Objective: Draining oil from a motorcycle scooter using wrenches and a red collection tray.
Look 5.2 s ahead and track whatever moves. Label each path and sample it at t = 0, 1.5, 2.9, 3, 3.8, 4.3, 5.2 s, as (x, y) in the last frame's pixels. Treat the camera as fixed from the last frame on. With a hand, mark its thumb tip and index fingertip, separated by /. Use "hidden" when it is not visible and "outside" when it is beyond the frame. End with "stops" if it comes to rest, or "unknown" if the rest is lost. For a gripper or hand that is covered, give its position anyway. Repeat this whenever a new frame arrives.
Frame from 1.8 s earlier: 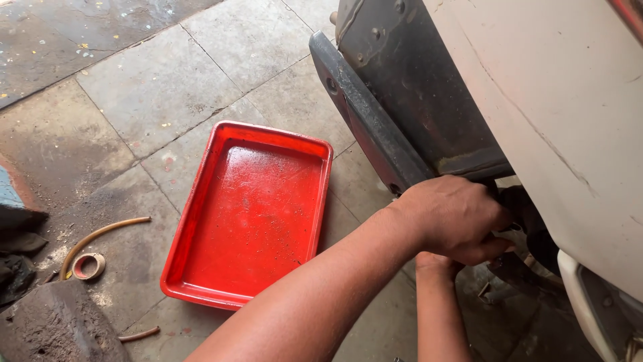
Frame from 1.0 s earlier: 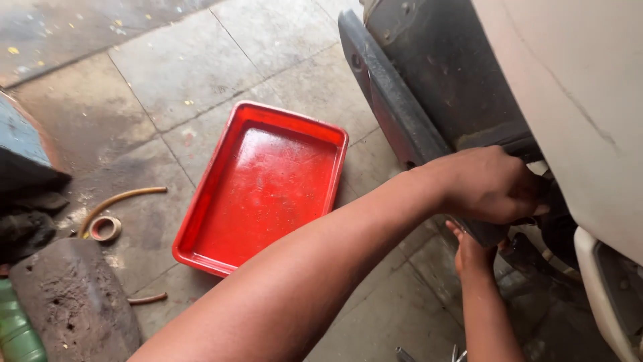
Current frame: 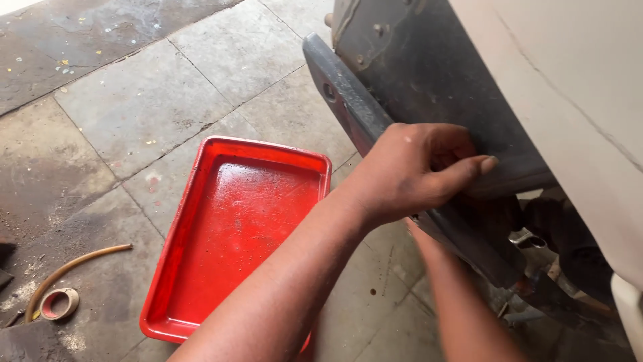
red plastic tray: (239, 236) (239, 236) (239, 236) (239, 236) (442, 304) (470, 331) (472, 330)
steel ring wrench: hidden (412, 227) outside stops
left hand: (489, 162)/(467, 164) (481, 162)/(449, 170) (531, 167)/(477, 176) (540, 165)/(482, 175) (555, 175)/(504, 181) (543, 180)/(493, 185) outside
right hand: (430, 173)/(426, 155) (485, 225)/(466, 204) (406, 331)/(412, 347) (344, 313)/(352, 311) (463, 358)/(463, 357) (483, 337)/(491, 334) (582, 266)/(569, 243)

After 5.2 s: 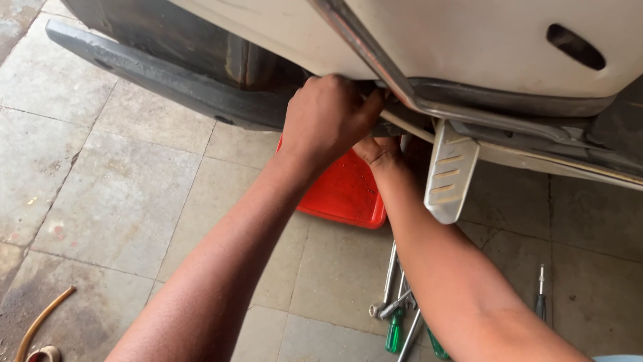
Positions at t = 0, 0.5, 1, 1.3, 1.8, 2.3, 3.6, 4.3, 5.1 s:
left hand: (381, 93)/(361, 112) (383, 100)/(363, 95) (382, 103)/(367, 98) (382, 102)/(372, 94) (357, 102)/(357, 84) (332, 86)/(340, 75) (314, 62)/(329, 67) (343, 88)/(347, 82) (349, 96)/(350, 94)
right hand: (374, 93)/(358, 82) (386, 83)/(364, 79) (379, 81)/(357, 74) (384, 77)/(358, 71) (382, 86)/(364, 83) (376, 86)/(355, 81) (369, 98)/(354, 95) (373, 87)/(365, 87) (383, 87)/(371, 86)

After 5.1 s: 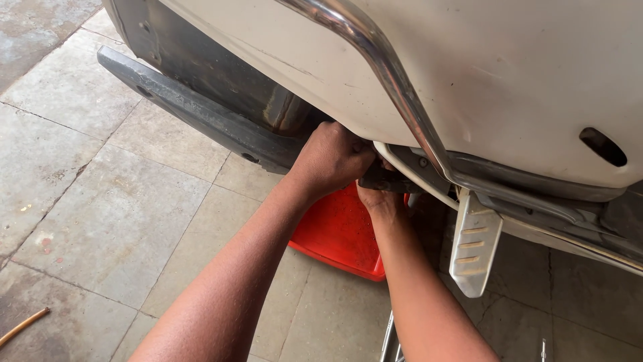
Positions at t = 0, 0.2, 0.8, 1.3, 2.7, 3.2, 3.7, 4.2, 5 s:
left hand: (368, 151)/(368, 149) (367, 151)/(366, 150) (366, 151)/(368, 150) (367, 150)/(365, 150) (367, 154)/(374, 148) (363, 156)/(369, 154) (361, 154)/(367, 154) (360, 157)/(369, 153) (352, 159)/(366, 147)

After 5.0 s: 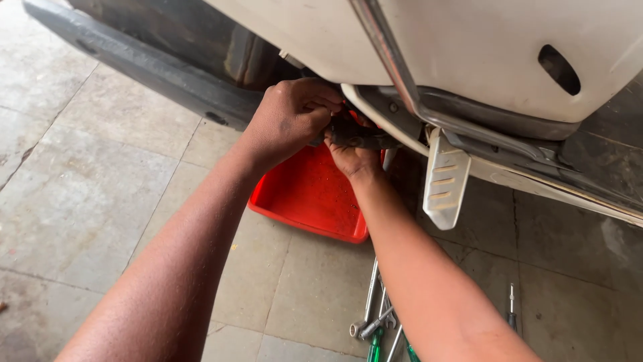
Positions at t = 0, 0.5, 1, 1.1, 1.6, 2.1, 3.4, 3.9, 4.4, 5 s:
metal oil drain plug: hidden hidden hidden hidden (323, 189) (328, 189) (324, 195) (321, 205) (320, 203) (311, 211)
left hand: (323, 111)/(337, 99) (310, 111)/(327, 90) (312, 108)/(327, 93) (310, 107)/(327, 92) (306, 106)/(322, 89) (307, 107)/(321, 90) (309, 100)/(322, 92) (309, 102)/(324, 97) (312, 99)/(325, 93) (312, 97)/(324, 93)
right hand: (360, 110)/(351, 103) (361, 115)/(354, 109) (352, 110)/(349, 107) (351, 113)/(349, 111) (318, 196)/(322, 196) (327, 196)/(329, 186) (319, 204)/(319, 196) (311, 209)/(314, 202) (309, 211)/(314, 204) (304, 220)/(308, 212)

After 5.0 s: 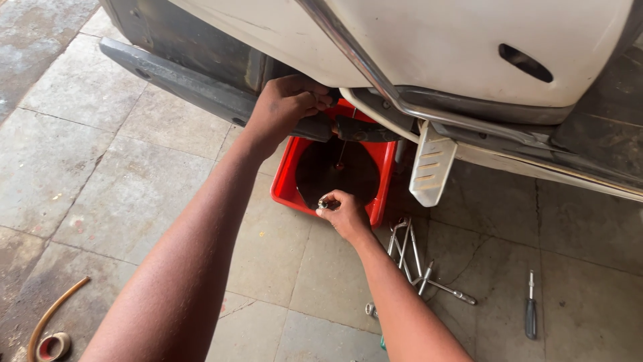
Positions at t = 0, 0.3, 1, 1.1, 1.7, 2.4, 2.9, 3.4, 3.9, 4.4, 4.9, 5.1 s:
metal oil drain plug: (325, 204) (324, 205) (331, 196) (331, 194) (337, 187) (402, 192) hidden hidden hidden hidden hidden hidden
left hand: (313, 94)/(325, 90) (312, 96)/(324, 91) (310, 101)/(322, 97) (311, 100)/(323, 96) (309, 108)/(322, 98) (311, 105)/(322, 98) (309, 106)/(324, 98) (307, 107)/(321, 99) (307, 108)/(321, 98) (304, 105)/(318, 101) (305, 115)/(319, 104) (305, 115)/(319, 105)
right hand: (318, 212)/(322, 205) (317, 213)/(321, 207) (322, 204)/(327, 196) (321, 202)/(326, 193) (329, 199)/(330, 190) (394, 193)/(404, 188) (384, 187)/(397, 184) (345, 208)/(352, 204) (318, 214)/(324, 211) (328, 218)/(338, 214) (318, 221)/(333, 210) (329, 220)/(338, 221)

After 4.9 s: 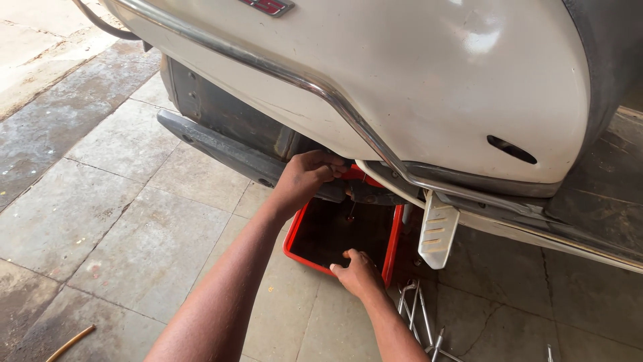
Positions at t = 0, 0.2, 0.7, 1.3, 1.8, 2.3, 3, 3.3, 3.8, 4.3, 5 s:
right hand: (334, 267)/(348, 257) (344, 266)/(353, 268) (339, 269)/(353, 256) (354, 271)/(368, 242) (352, 267)/(362, 244) (348, 266)/(359, 259) (343, 271)/(357, 248) (348, 277)/(355, 239) (345, 271)/(353, 270) (346, 270)/(363, 232) (352, 263)/(365, 234)

